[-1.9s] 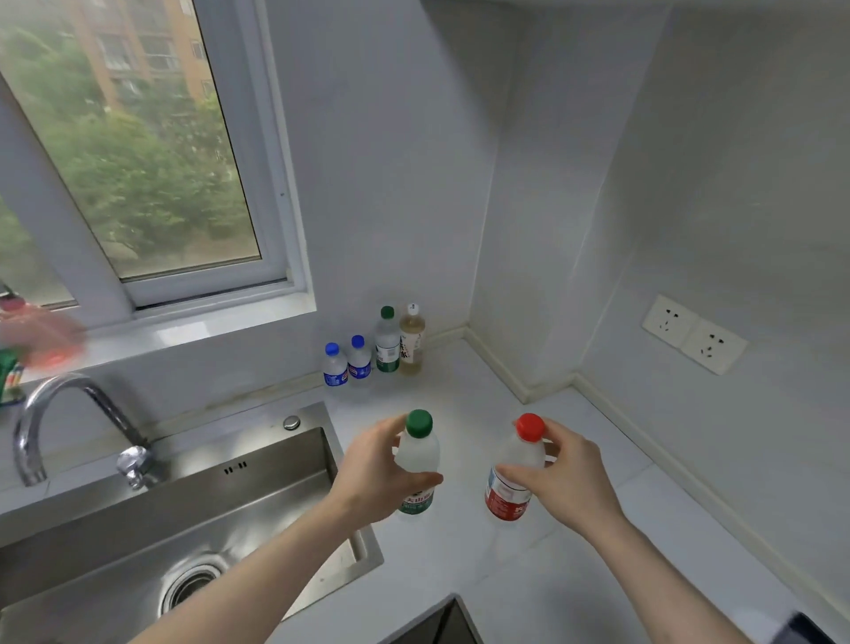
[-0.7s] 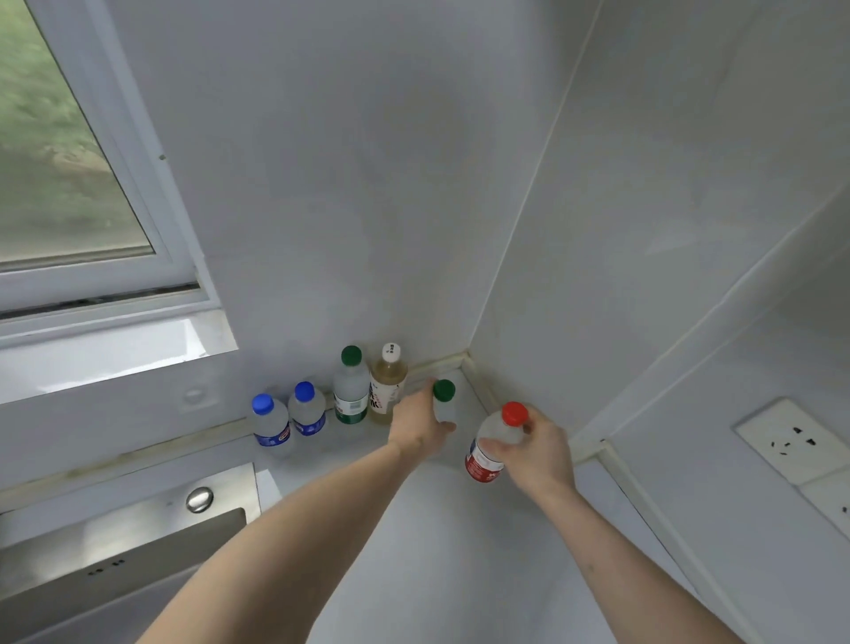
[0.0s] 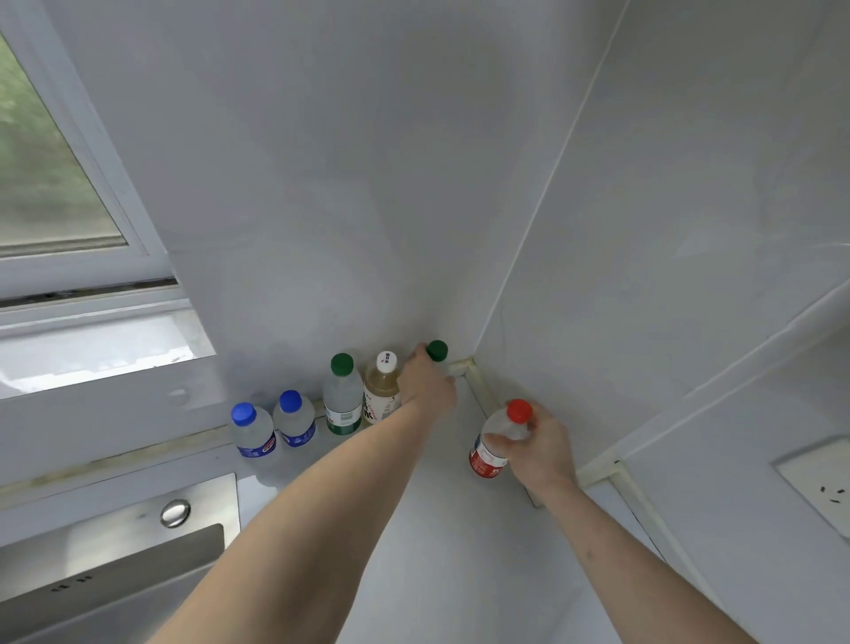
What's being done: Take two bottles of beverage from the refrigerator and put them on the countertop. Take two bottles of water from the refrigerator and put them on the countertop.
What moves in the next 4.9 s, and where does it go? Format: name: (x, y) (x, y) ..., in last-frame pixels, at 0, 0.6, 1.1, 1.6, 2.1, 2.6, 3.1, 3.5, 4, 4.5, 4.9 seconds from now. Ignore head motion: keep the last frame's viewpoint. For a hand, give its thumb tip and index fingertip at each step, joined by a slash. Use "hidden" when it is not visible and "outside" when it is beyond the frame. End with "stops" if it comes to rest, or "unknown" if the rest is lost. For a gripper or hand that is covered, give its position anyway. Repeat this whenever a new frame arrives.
green-capped bottle with white and green picture label: (437, 363) (430, 357) (434, 346) (426, 354) (426, 354) (426, 354) (426, 354) hidden hidden hidden hidden
red-capped bottle with red label: (499, 440) (470, 368) (463, 364) (462, 366) (456, 367) (456, 367) (456, 367) hidden hidden hidden hidden
left hand: (450, 377)/(428, 354) (447, 365)/(418, 346) (437, 359)/(428, 329) (439, 362)/(429, 333) (427, 449)/(447, 397) outside unknown
right hand: (486, 438)/(505, 413) (472, 355)/(479, 341) (475, 361)/(463, 325) (475, 354)/(470, 323) (488, 453)/(486, 390) outside unknown

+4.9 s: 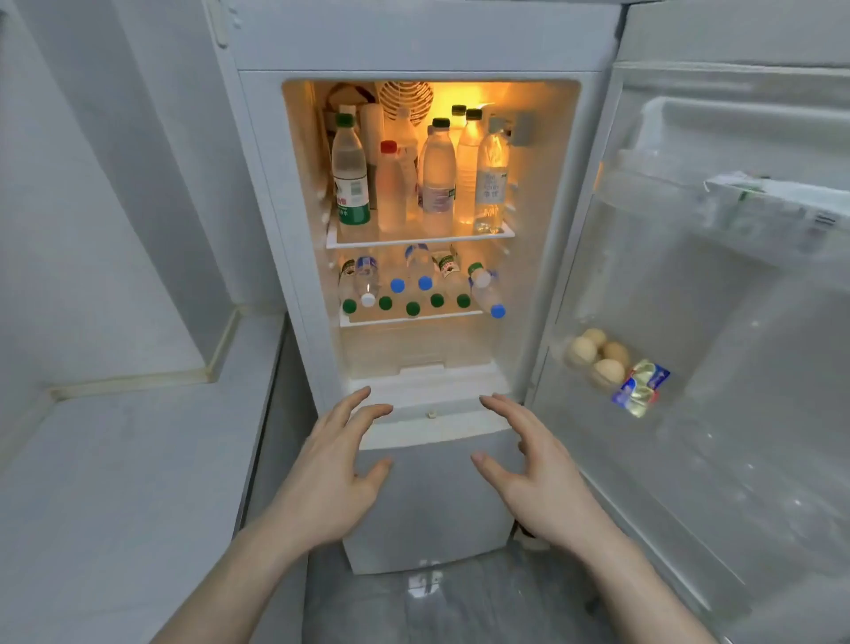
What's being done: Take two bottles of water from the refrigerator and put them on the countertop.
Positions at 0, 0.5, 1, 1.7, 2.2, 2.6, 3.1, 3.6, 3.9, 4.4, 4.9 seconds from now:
green-capped water bottle with barcode label: (349, 171) (349, 171) (349, 171) (349, 170) (350, 172) (353, 176) (358, 183) (316, 225) (226, 309) outside hidden
red-capped unlabelled bottle: (390, 189) (390, 189) (390, 189) (390, 186) (390, 187) (389, 189) (393, 198) (378, 200) (321, 247) (6, 633) hidden
left hand: (390, 455)/(392, 403) (391, 320)/(390, 283) (378, 237)/(370, 199) (367, 205)/(333, 174) (364, 201)/(335, 177) (366, 202)/(343, 175) (369, 208)/(342, 173) (341, 252)/(315, 222) (260, 337)/(214, 300) outside unknown
right hand: (477, 454)/(482, 396) (449, 309)/(449, 273) (421, 233)/(424, 200) (384, 203)/(407, 168) (378, 202)/(402, 179) (377, 203)/(403, 181) (376, 211)/(402, 185) (362, 218)/(381, 194) (310, 273)/(316, 238) outside unknown

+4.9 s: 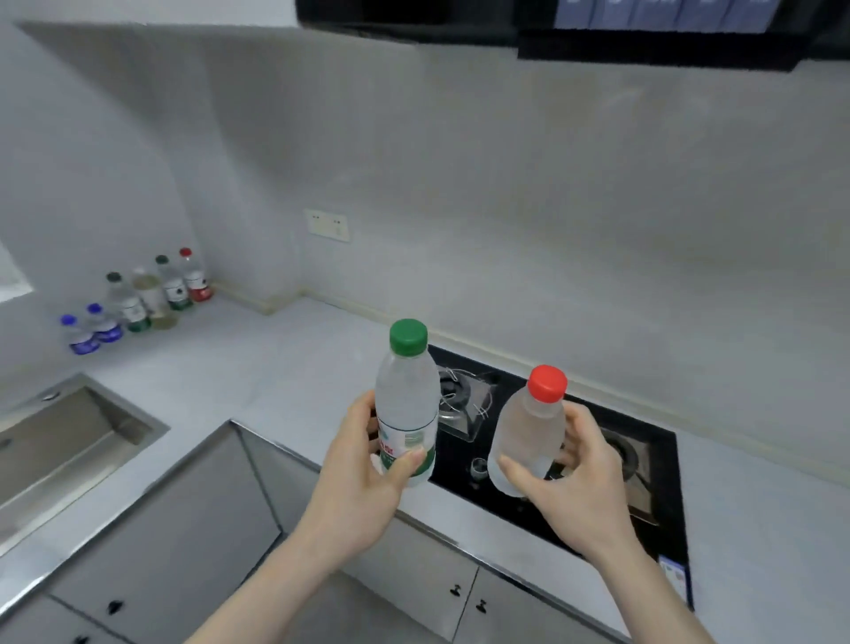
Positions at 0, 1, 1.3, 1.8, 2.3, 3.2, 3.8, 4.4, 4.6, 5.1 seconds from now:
green-capped water bottle with barcode label: (406, 402) (148, 346) (91, 332) (62, 323) (69, 322) (77, 338) stops
red-capped unlabelled bottle: (527, 433) (253, 311) (184, 299) (136, 296) (125, 301) (103, 319) (104, 331) stops
left hand: (418, 450)/(401, 393) (180, 368)/(143, 339) (120, 356)/(85, 329) (90, 340)/(55, 326) (91, 331)/(62, 322) (96, 342)/(68, 336) (95, 341)/(66, 334) (95, 342)/(64, 336) (89, 346)/(51, 341) (108, 358)/(113, 343)
right hand: (501, 467)/(530, 411) (248, 342)/(254, 307) (178, 326)/(189, 294) (127, 317)/(140, 292) (122, 319)/(125, 301) (103, 333)/(104, 318) (103, 343)/(108, 326) (103, 340)/(110, 320) (112, 335)/(119, 312) (149, 339)/(160, 320)

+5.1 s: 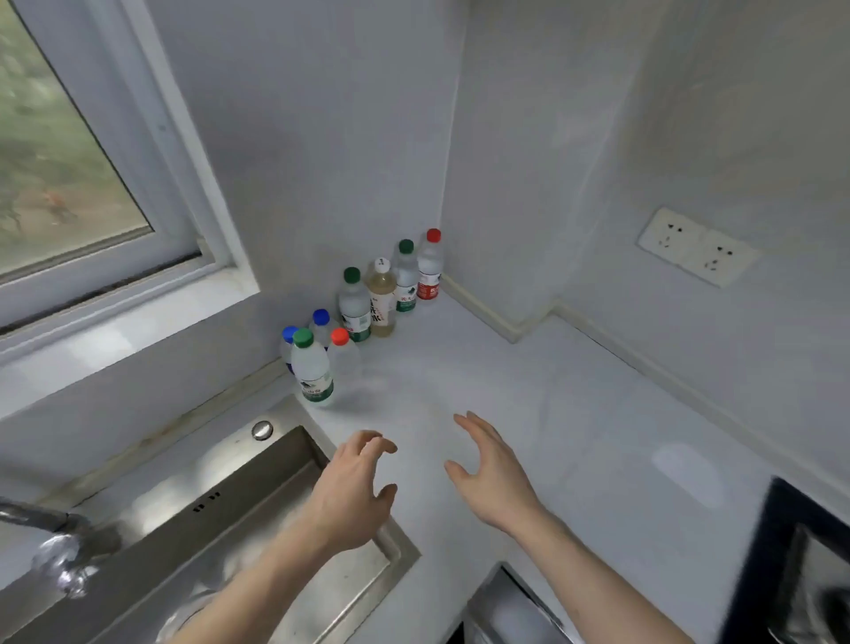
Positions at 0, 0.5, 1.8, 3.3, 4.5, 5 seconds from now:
left hand: (394, 482)/(395, 444) outside/(653, 618) unknown
right hand: (452, 459)/(458, 411) outside unknown

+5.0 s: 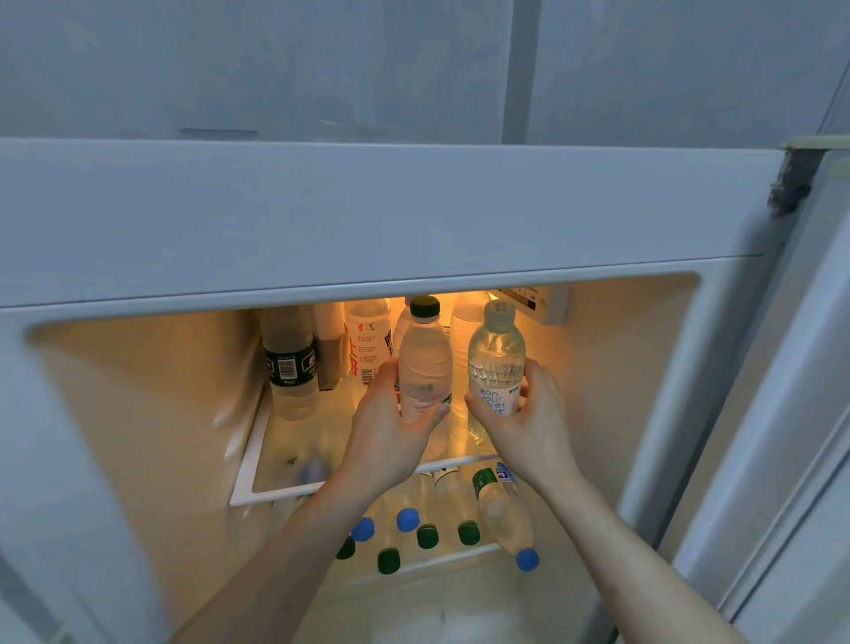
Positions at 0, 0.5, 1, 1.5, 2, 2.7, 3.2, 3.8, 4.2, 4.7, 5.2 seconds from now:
green-capped clear bottle: (425, 372) (394, 406) outside hidden hidden hidden hidden hidden hidden hidden hidden
pale blue water bottle: (495, 373) (488, 400) (474, 561) hidden hidden hidden hidden hidden hidden hidden hidden
left hand: (446, 402)/(416, 363) (429, 444)/(385, 380) outside unknown
right hand: (469, 396)/(502, 358) (458, 435)/(480, 385) (457, 636)/(457, 547) unknown

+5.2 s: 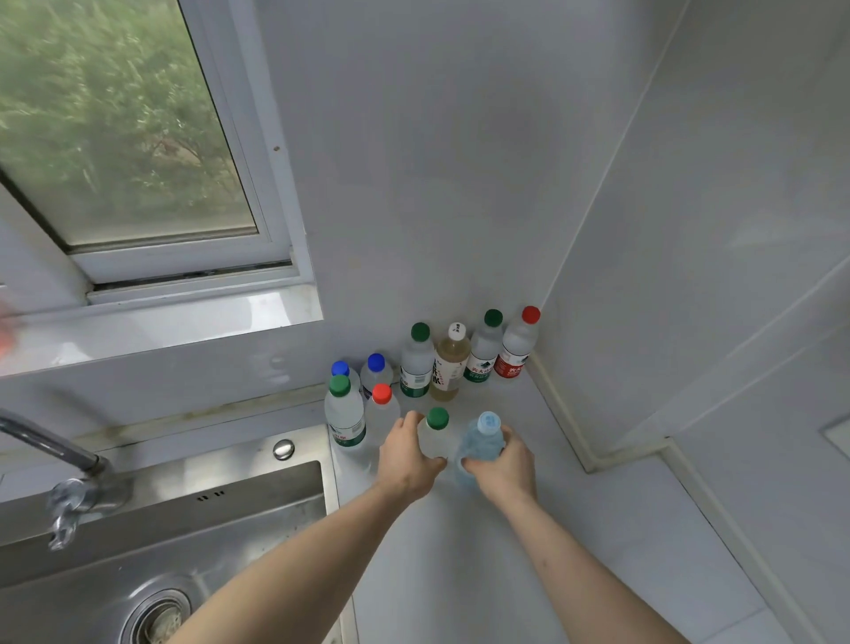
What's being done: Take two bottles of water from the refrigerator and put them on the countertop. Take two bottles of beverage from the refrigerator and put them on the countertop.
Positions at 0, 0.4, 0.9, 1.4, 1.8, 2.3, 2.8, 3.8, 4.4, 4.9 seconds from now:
green-capped clear bottle: (434, 440) (433, 405) (431, 390) (429, 390) (430, 387) (431, 388) (417, 409) hidden hidden hidden
pale blue water bottle: (479, 449) (471, 411) (466, 394) (463, 392) (463, 391) (463, 394) (457, 405) hidden hidden hidden
left hand: (447, 456)/(421, 417) (443, 425)/(423, 390) (439, 410)/(420, 381) (430, 410)/(418, 385) (437, 402)/(417, 371) (435, 404)/(411, 365) (413, 516)/(417, 471) unknown
right hand: (462, 462)/(483, 435) (456, 421)/(472, 399) (452, 403)/(466, 383) (449, 401)/(463, 377) (448, 403)/(468, 391) (454, 411)/(471, 389) (479, 500)/(503, 459) unknown

